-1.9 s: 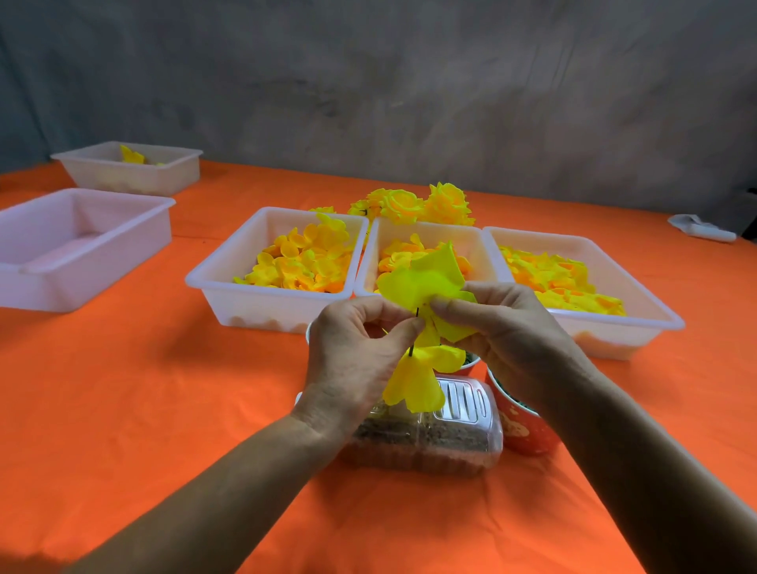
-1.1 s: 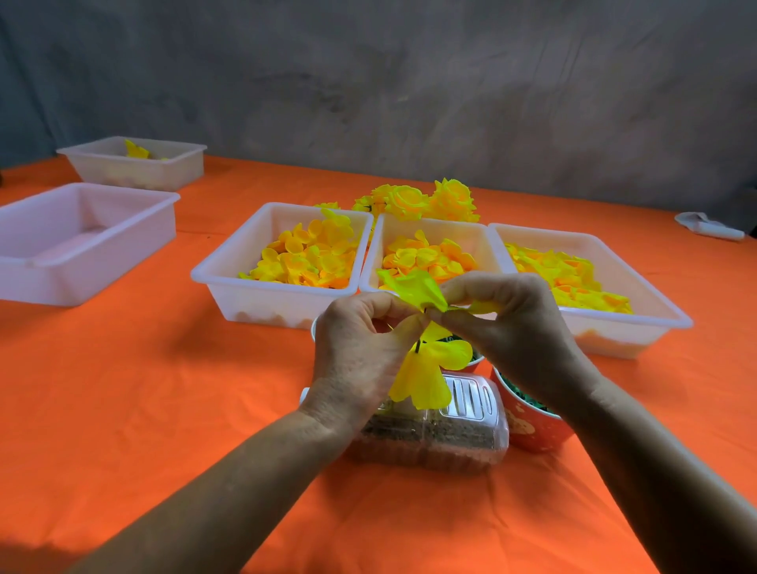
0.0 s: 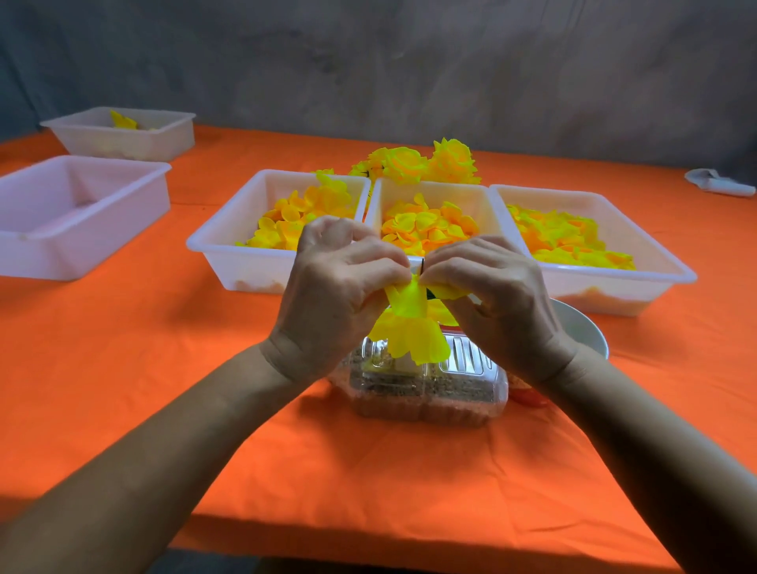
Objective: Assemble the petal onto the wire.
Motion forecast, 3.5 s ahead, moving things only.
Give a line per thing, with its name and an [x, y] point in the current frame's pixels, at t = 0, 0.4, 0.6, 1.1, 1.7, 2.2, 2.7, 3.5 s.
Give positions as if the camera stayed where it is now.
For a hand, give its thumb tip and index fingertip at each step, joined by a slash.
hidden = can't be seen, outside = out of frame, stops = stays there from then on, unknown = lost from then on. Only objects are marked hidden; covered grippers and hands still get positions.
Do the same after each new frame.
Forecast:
yellow fabric petal layer: [414, 296] [417, 317] stops
left hand: [399, 271]/[401, 275] [400, 278]/[399, 294] [400, 281]/[396, 298] [398, 286]/[395, 306] [382, 317]/[401, 314] [437, 308]/[420, 306] [432, 310]/[415, 310] [432, 309]/[412, 311]
right hand: [430, 274]/[425, 280] [434, 292]/[424, 300] [430, 289]/[424, 302] [433, 279]/[422, 303] [443, 317]/[423, 312] [457, 302]/[456, 312] [557, 255]/[565, 245] [563, 259]/[561, 254]

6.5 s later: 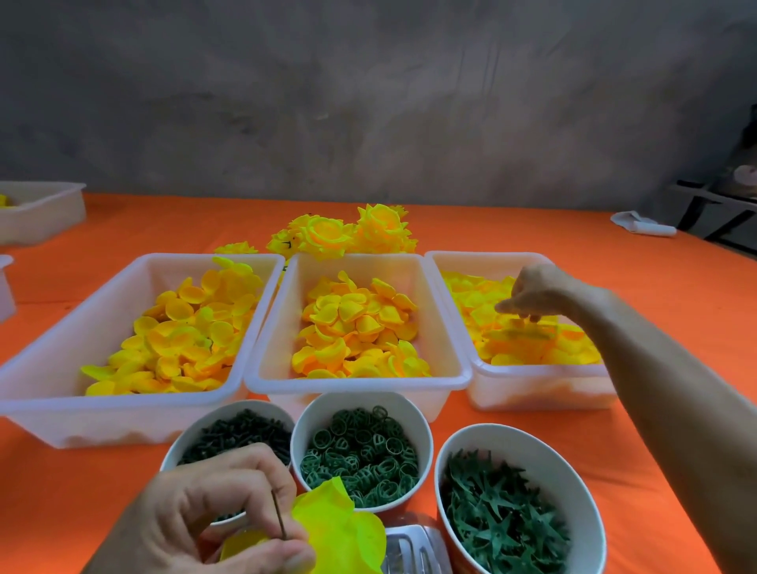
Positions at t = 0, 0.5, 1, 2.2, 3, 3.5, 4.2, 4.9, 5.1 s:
yellow fabric petal layer: hidden [475, 277] [465, 249] [289, 389] [289, 427] [284, 459] [265, 477] [296, 535] [289, 568]
right hand: [503, 308]/[518, 314] [493, 267]/[491, 265] [471, 259]/[479, 247] [281, 431]/[279, 407] [274, 482]/[289, 430] [279, 506]/[277, 487] [273, 489]/[263, 492] [310, 495]/[299, 485] [323, 492]/[309, 495]

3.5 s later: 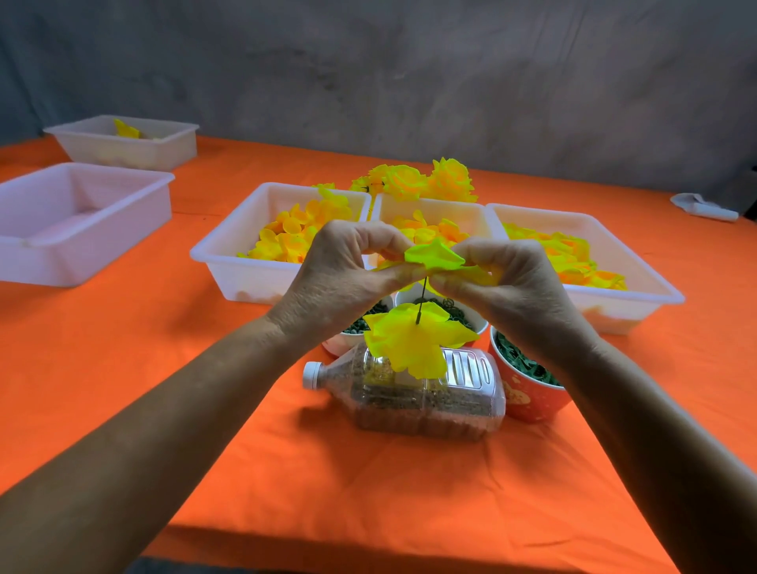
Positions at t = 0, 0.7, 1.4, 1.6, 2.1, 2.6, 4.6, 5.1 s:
yellow fabric petal layer: [434, 259] [425, 267] [429, 306] [424, 318] [418, 329] [416, 337] [364, 389] [371, 389]
left hand: [423, 265]/[418, 258] [422, 273]/[422, 261] [410, 282]/[412, 288] [413, 276]/[410, 286] [402, 297]/[405, 301] [412, 305]/[404, 315] [419, 327]/[428, 317] unknown
right hand: [429, 282]/[426, 276] [425, 276]/[421, 275] [438, 289]/[435, 279] [446, 287]/[439, 287] [445, 298]/[431, 306] [440, 306]/[433, 316] [558, 235]/[550, 223] [502, 269]/[507, 267]

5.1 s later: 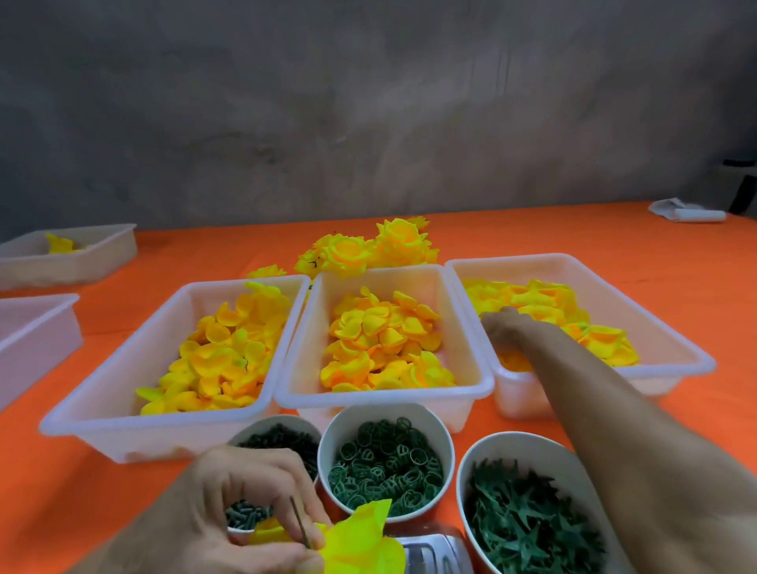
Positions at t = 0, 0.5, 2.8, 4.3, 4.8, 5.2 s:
yellow fabric petal layer: hidden [491, 271] hidden [289, 524] [297, 536] [294, 522]
right hand: [476, 340]/[483, 332] [506, 289]/[515, 270] unknown

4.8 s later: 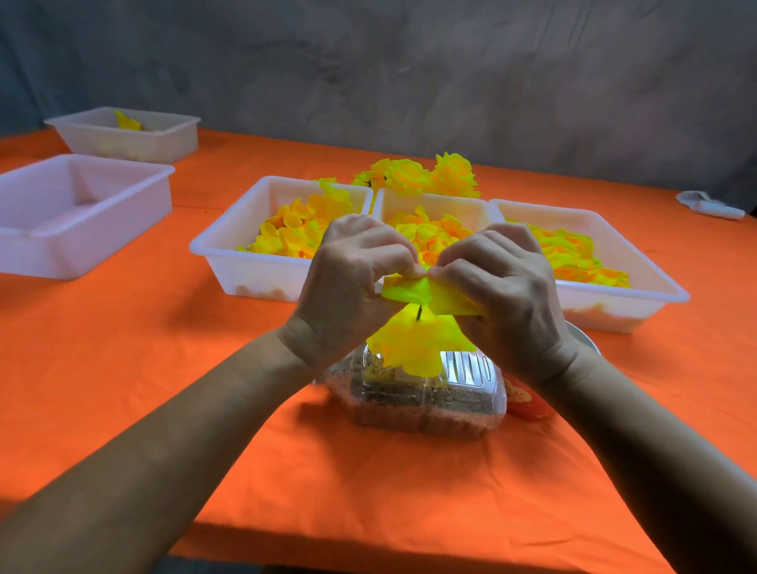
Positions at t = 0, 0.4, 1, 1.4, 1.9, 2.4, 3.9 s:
yellow fabric petal layer: [428, 292] [424, 289] [430, 289] [434, 290] [431, 283] [433, 283] [422, 262]
left hand: [426, 272]/[406, 275] [407, 266]/[401, 271] [420, 264]/[415, 266] [420, 265]/[417, 267] [431, 277]/[419, 270] [430, 273]/[418, 268] [415, 267]/[412, 242]
right hand: [432, 266]/[439, 274] [435, 276]/[442, 273] [438, 275]/[432, 264] [437, 278]/[436, 270] [428, 278]/[429, 269] [430, 280]/[431, 264] [425, 265]/[423, 260]

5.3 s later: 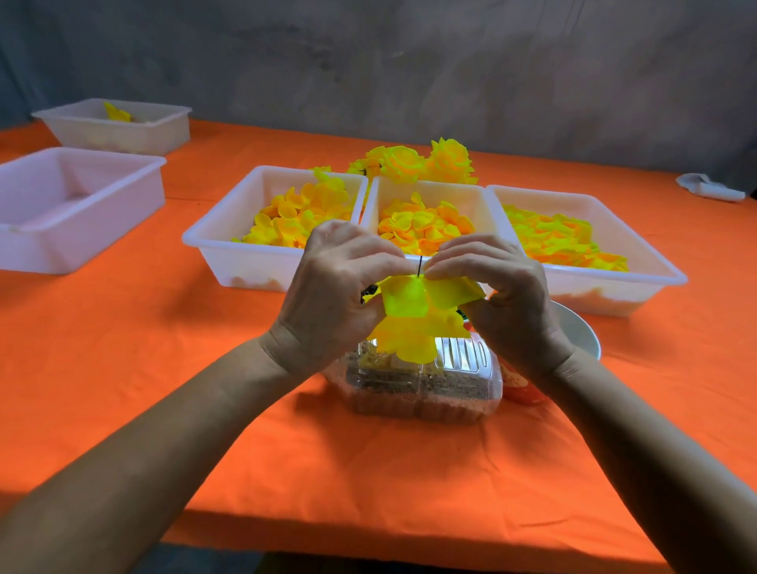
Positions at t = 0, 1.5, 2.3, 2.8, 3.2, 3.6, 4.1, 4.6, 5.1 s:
yellow fabric petal layer: [421, 293] [415, 319] [424, 319] [422, 319] [422, 319] [422, 319] [416, 313] stops
green star-shaped plastic calyx: hidden hidden hidden hidden hidden [510, 283] [436, 226] [424, 238] [420, 265]
left hand: [409, 280]/[406, 268] [425, 300]/[422, 284] [426, 312]/[417, 306] [426, 311]/[419, 306] [425, 312]/[416, 306] [424, 309]/[421, 301] [445, 198]/[429, 220] [425, 224]/[414, 238] [418, 255]/[412, 265]
right hand: [437, 279]/[429, 275] [452, 316]/[418, 300] [514, 337]/[506, 331] [521, 333]/[516, 337] [528, 332]/[528, 306] [517, 294]/[512, 277] [452, 240]/[436, 213] [434, 232]/[423, 230] [420, 263]/[418, 259]

